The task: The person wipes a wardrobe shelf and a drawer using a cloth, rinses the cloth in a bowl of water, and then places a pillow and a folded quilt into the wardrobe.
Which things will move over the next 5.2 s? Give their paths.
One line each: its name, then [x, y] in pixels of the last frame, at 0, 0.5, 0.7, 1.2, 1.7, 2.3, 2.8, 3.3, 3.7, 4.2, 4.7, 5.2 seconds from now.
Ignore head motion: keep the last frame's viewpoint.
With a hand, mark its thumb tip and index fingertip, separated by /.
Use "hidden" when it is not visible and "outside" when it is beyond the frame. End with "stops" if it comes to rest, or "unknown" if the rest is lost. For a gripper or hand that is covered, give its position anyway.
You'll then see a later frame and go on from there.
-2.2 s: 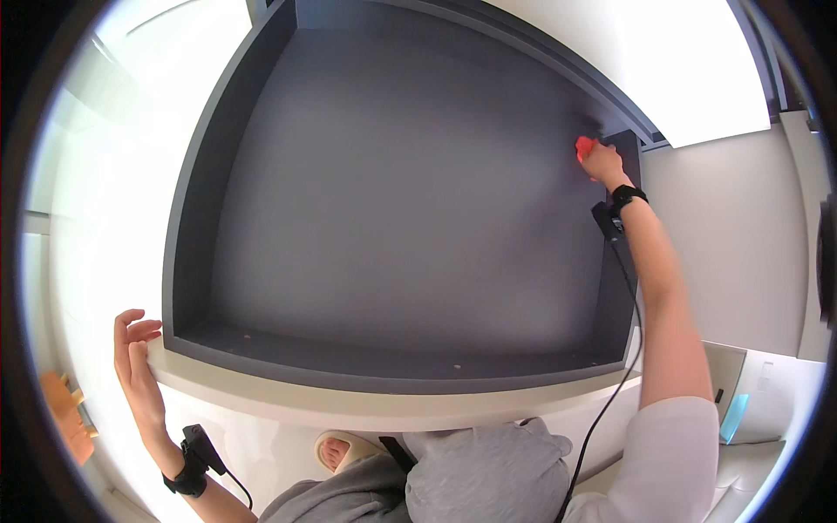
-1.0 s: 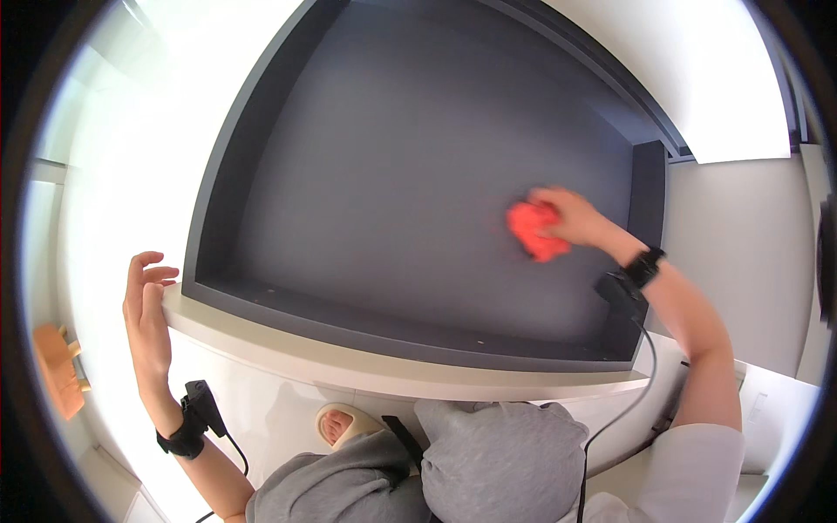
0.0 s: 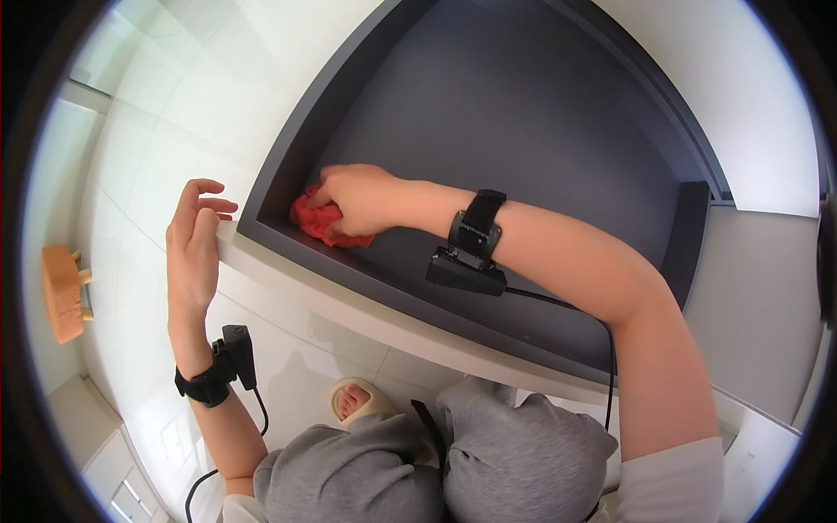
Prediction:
red cleaning cloth: [324, 218] [593, 340] [622, 347] [478, 285] [391, 177] [397, 128] [626, 153] [561, 83] [462, 64] [657, 193] [454, 64] [428, 54]
left hand: [208, 207]/[224, 185] [223, 204]/[235, 182] [218, 203]/[229, 181] [204, 207]/[219, 188] [197, 201]/[214, 181] [191, 189]/[212, 166] [214, 185]/[230, 162] [205, 183]/[223, 164] [203, 186]/[220, 165] [213, 182]/[230, 159] [203, 185]/[220, 164] [193, 183]/[210, 163]
right hand: [334, 228]/[317, 198] [607, 338]/[585, 333] [633, 349]/[616, 342] [477, 296]/[440, 274] [405, 143]/[379, 124] [377, 124]/[366, 89] [631, 131]/[648, 127] [549, 63]/[567, 55] [452, 48]/[470, 25] [666, 174]/[682, 186] [433, 55]/[447, 28] [407, 31]/[424, 4]

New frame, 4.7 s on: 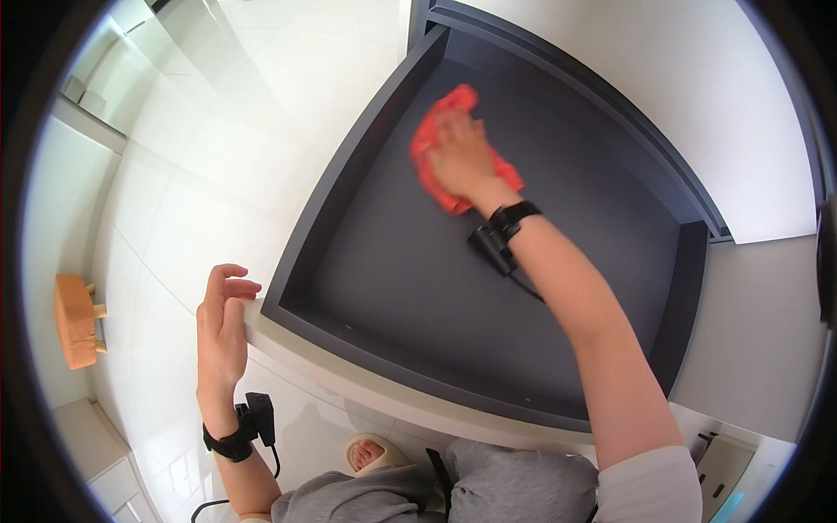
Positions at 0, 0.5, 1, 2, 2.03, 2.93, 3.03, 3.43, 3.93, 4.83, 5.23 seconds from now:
red cleaning cloth: [454, 153] [429, 142] [422, 127] [658, 265] [657, 258] [577, 167] [603, 187] [650, 266] [458, 270] [576, 385] [400, 306]
left hand: [234, 296]/[246, 272] [223, 291]/[236, 270] [220, 295]/[231, 271] [227, 302]/[239, 282] [227, 303]/[239, 284] [249, 291]/[260, 270] [253, 292]/[262, 272] [243, 299]/[252, 279] [237, 306]/[249, 286] stops
right hand: [433, 146]/[446, 114] [407, 120]/[423, 87] [411, 126]/[417, 92] [658, 246]/[671, 241] [650, 240]/[663, 237] [582, 150]/[594, 130] [612, 173]/[625, 158] [652, 264]/[660, 249] [442, 273]/[435, 229] [573, 405]/[545, 395] [373, 314]/[351, 275]

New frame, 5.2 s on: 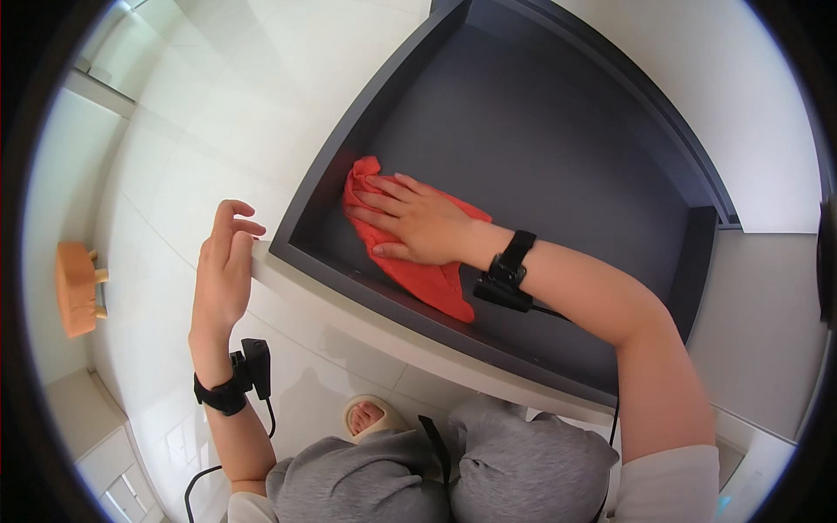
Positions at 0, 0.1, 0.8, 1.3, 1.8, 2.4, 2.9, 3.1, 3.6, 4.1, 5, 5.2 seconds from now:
red cleaning cloth: [412, 243] [414, 241] [661, 203] [436, 104] [392, 248] [587, 352] [680, 402] [686, 384] [722, 300] [716, 204] [626, 88] [570, 28]
dark grey drawer with white front: [507, 209] [507, 209] [507, 209] [507, 209] [507, 209] [507, 209] [531, 199] [529, 196] [563, 145] [579, 103] [590, 62] [590, 62]
left hand: [239, 229]/[252, 212] [240, 232]/[251, 215] [230, 228]/[245, 204] [215, 229]/[231, 204] [215, 235]/[228, 210] [234, 243]/[232, 209] [314, 326]/[296, 214] [331, 306]/[312, 208] [413, 78]/[426, 3] [353, 176]/[361, 111] [346, 179]/[344, 115] [333, 175]/[328, 118]
right hand: [384, 250]/[362, 210] [400, 230]/[383, 190] [654, 173]/[672, 187] [413, 89]/[425, 60] [379, 274]/[341, 255] [597, 372]/[571, 362] [662, 410]/[667, 402] [665, 426]/[673, 399] [715, 305]/[722, 297] [721, 201]/[728, 198] [630, 82]/[643, 41] [567, 21]/outside

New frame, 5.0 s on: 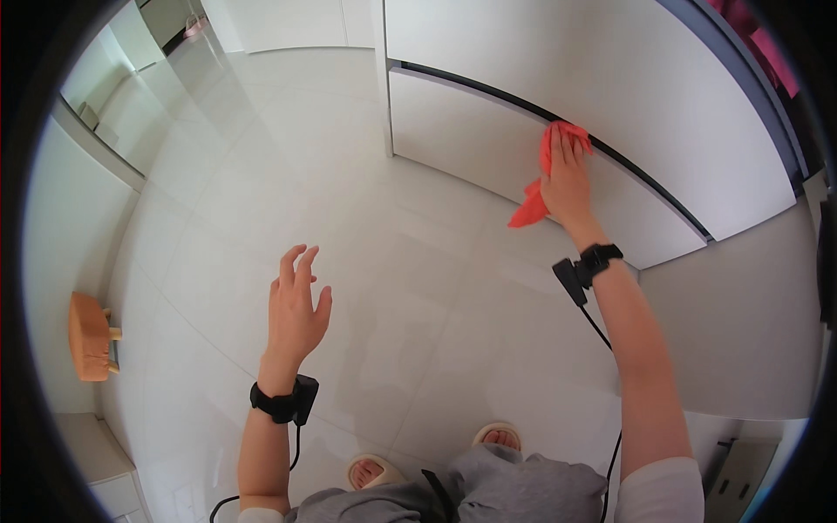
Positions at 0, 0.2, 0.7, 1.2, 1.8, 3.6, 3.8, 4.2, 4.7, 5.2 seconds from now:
red cleaning cloth: [547, 173] [494, 128] [417, 97] [665, 227] [509, 111] [418, 101] [419, 97] [538, 140] [657, 215] [766, 181]
left hand: [324, 286]/[318, 246] [317, 281]/[310, 243] [325, 268]/[320, 228] [335, 269]/[332, 228] [344, 261]/[343, 216] [350, 319]/[335, 273] [346, 319]/[333, 271] [327, 321]/[321, 275] [333, 324]/[322, 283] [336, 322]/[318, 276]
right hand: [552, 164]/[557, 123] [492, 121]/[492, 87] [430, 73]/[430, 58] [673, 201]/[682, 194] [534, 96]/[546, 80] [408, 69]/[405, 54] [415, 64]/[411, 48] [553, 115]/[559, 90] [678, 197]/[681, 184] [787, 155]/[795, 160]

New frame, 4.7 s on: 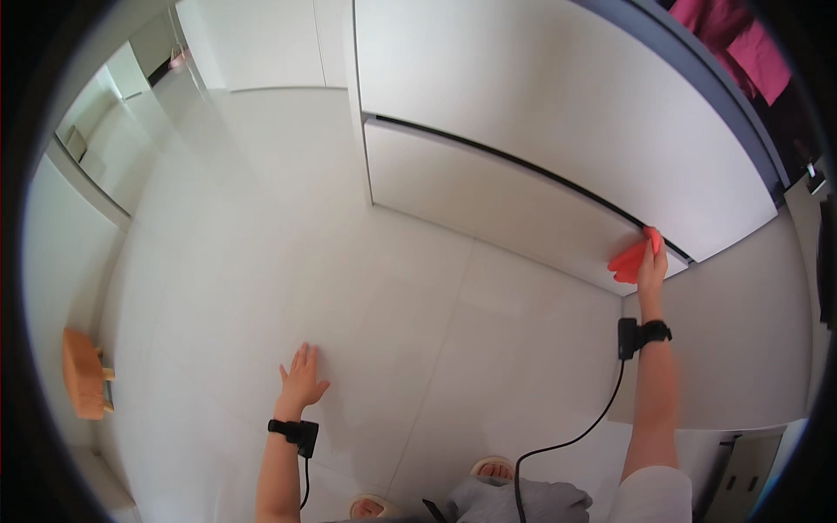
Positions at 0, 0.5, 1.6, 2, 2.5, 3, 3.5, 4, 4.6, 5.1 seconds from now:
red cleaning cloth: [634, 258] [741, 216] [411, 150] outside hidden hidden hidden hidden hidden hidden
left hand: [329, 381]/[315, 343] [332, 381]/[313, 338] [309, 388]/[300, 353] [322, 362]/[309, 304] unknown
right hand: [654, 239]/[657, 225] [762, 188]/[771, 187] [383, 152]/[387, 153] outside unknown

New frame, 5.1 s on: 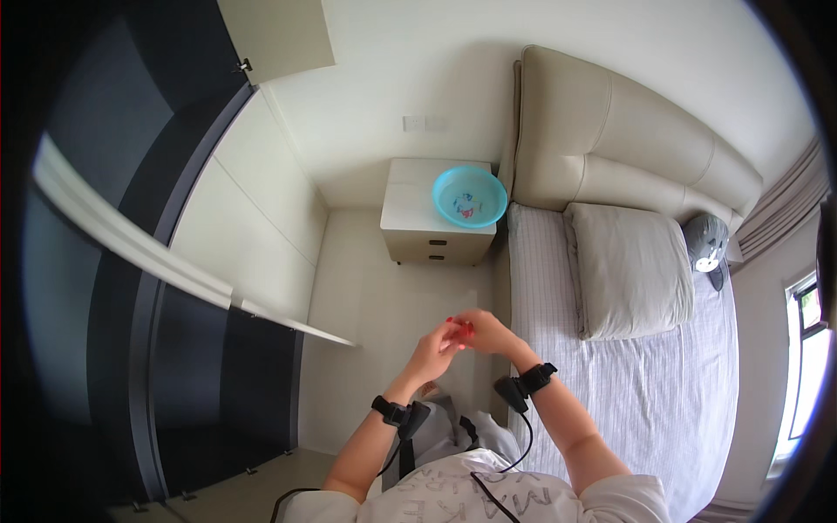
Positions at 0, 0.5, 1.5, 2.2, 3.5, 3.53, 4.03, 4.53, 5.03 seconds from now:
red cleaning cloth: [460, 333] [463, 150] [452, 148] hidden hidden hidden hidden hidden hidden
left hand: [456, 339]/[459, 325] [427, 208]/[427, 201] [371, 260]/[368, 260] outside outside outside unknown
right hand: [457, 339]/[453, 322] [474, 153]/[476, 152] [369, 178]/[366, 180] outside unknown

